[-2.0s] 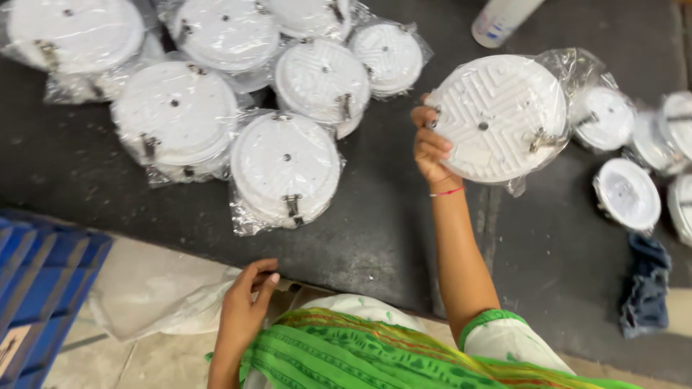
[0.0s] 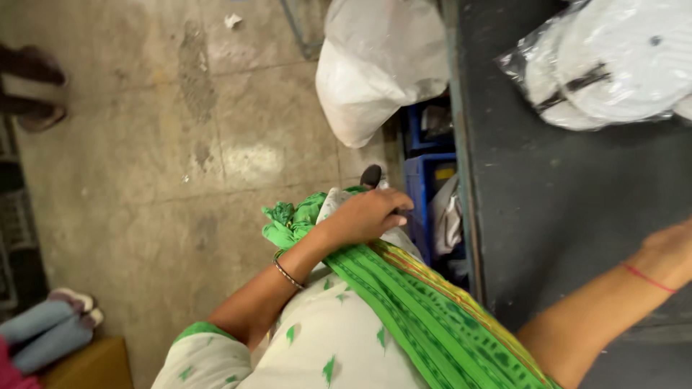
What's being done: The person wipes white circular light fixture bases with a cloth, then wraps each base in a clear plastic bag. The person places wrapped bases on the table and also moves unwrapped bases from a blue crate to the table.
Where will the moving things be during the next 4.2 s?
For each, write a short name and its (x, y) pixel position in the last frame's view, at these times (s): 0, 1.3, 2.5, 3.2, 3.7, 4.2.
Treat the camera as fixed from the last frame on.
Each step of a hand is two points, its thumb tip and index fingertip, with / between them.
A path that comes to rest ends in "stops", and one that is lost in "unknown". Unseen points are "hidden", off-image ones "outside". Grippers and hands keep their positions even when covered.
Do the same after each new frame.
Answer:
left hand: (402, 221)/(407, 207) outside outside outside outside unknown

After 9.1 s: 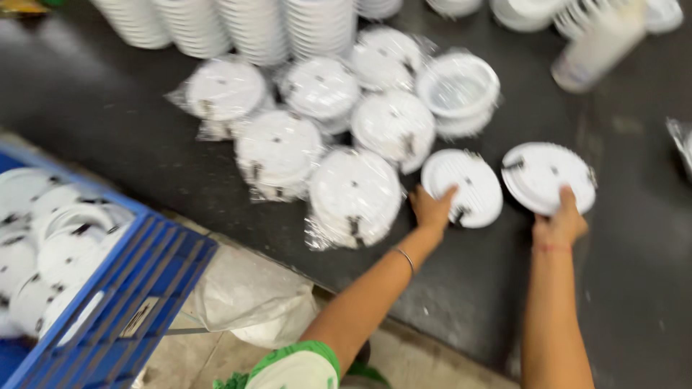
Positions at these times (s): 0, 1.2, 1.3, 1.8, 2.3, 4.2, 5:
left hand: (460, 185)/(424, 182) (212, 279)/(227, 270) (151, 287)/(168, 272) unknown
right hand: (566, 184)/(570, 179) (146, 202)/(151, 192) (114, 226)/(117, 218) (65, 260)/(72, 255) (83, 252)/(92, 244) (59, 190)/(73, 193) (94, 200)/(99, 196)

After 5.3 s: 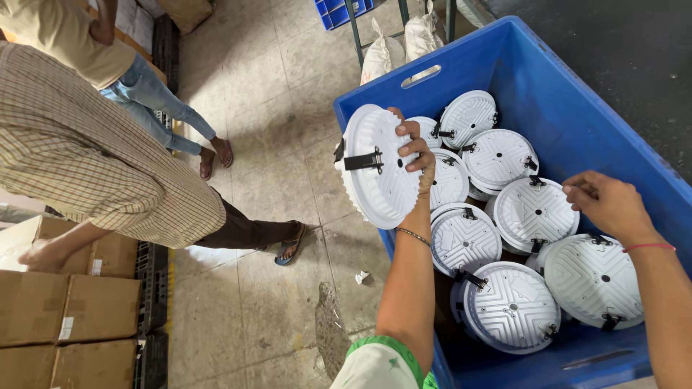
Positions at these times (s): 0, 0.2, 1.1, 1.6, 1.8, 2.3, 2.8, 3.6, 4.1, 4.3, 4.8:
white round fixture base with black clips: (378, 165) (389, 161) outside hidden hidden hidden hidden hidden hidden hidden hidden
right hand: (569, 192)/(571, 188) (565, 188)/(562, 183) outside unknown

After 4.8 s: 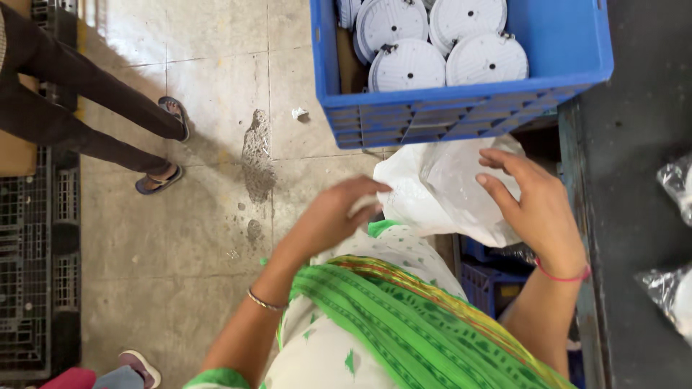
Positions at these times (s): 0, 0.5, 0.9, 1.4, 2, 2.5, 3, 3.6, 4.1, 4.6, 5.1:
white round fixture base with black clips: (408, 70) (408, 70) (396, 96) (387, 94) (510, 67) (497, 223) (469, 284) outside outside outside outside
white round fixture base with black clips: (487, 63) (487, 63) (487, 63) (487, 63) (487, 63) (471, 96) (463, 72) (537, 72) (687, 317) outside outside
left hand: (378, 209)/(387, 190) (406, 26)/(402, 13) (400, 81)/(401, 70) (383, 83)/(390, 79) outside/(512, 23) (465, 64)/(449, 60) (459, 50)/(454, 42) (507, 54)/(513, 22) (686, 306)/(689, 264) outside outside
right hand: (482, 180)/(487, 153) (505, 163)/(511, 147) (497, 187)/(507, 176) (468, 161)/(481, 151) (524, 83)/(528, 82) (499, 219)/(507, 211) (471, 299)/(485, 290) outside outside outside outside

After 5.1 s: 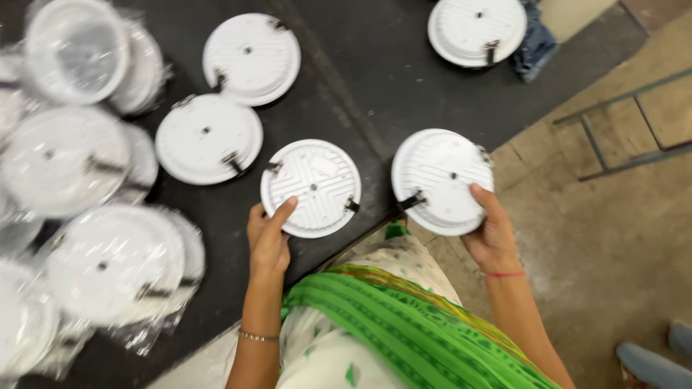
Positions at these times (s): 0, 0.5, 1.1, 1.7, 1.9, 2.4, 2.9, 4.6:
white round fixture base with black clips: (442, 182) (473, 100) (528, 47) (577, 26) (575, 30) (506, 76) outside hidden
white round fixture base with black clips: (310, 188) (377, 101) (375, 96) (376, 96) (380, 91) (395, 79) (410, 77) hidden
left hand: (292, 199)/(278, 195) (354, 122)/(333, 127) (354, 118)/(329, 132) (353, 114)/(328, 126) (358, 111)/(331, 121) (380, 100)/(342, 109) (401, 100)/(366, 116) (260, 352)/(218, 367)
right hand: (475, 188)/(463, 173) (506, 94)/(488, 87) (568, 37)/(542, 42) (613, 19)/(591, 17) (608, 24)/(590, 19) (538, 57)/(513, 47) outside (362, 170)/(358, 160)

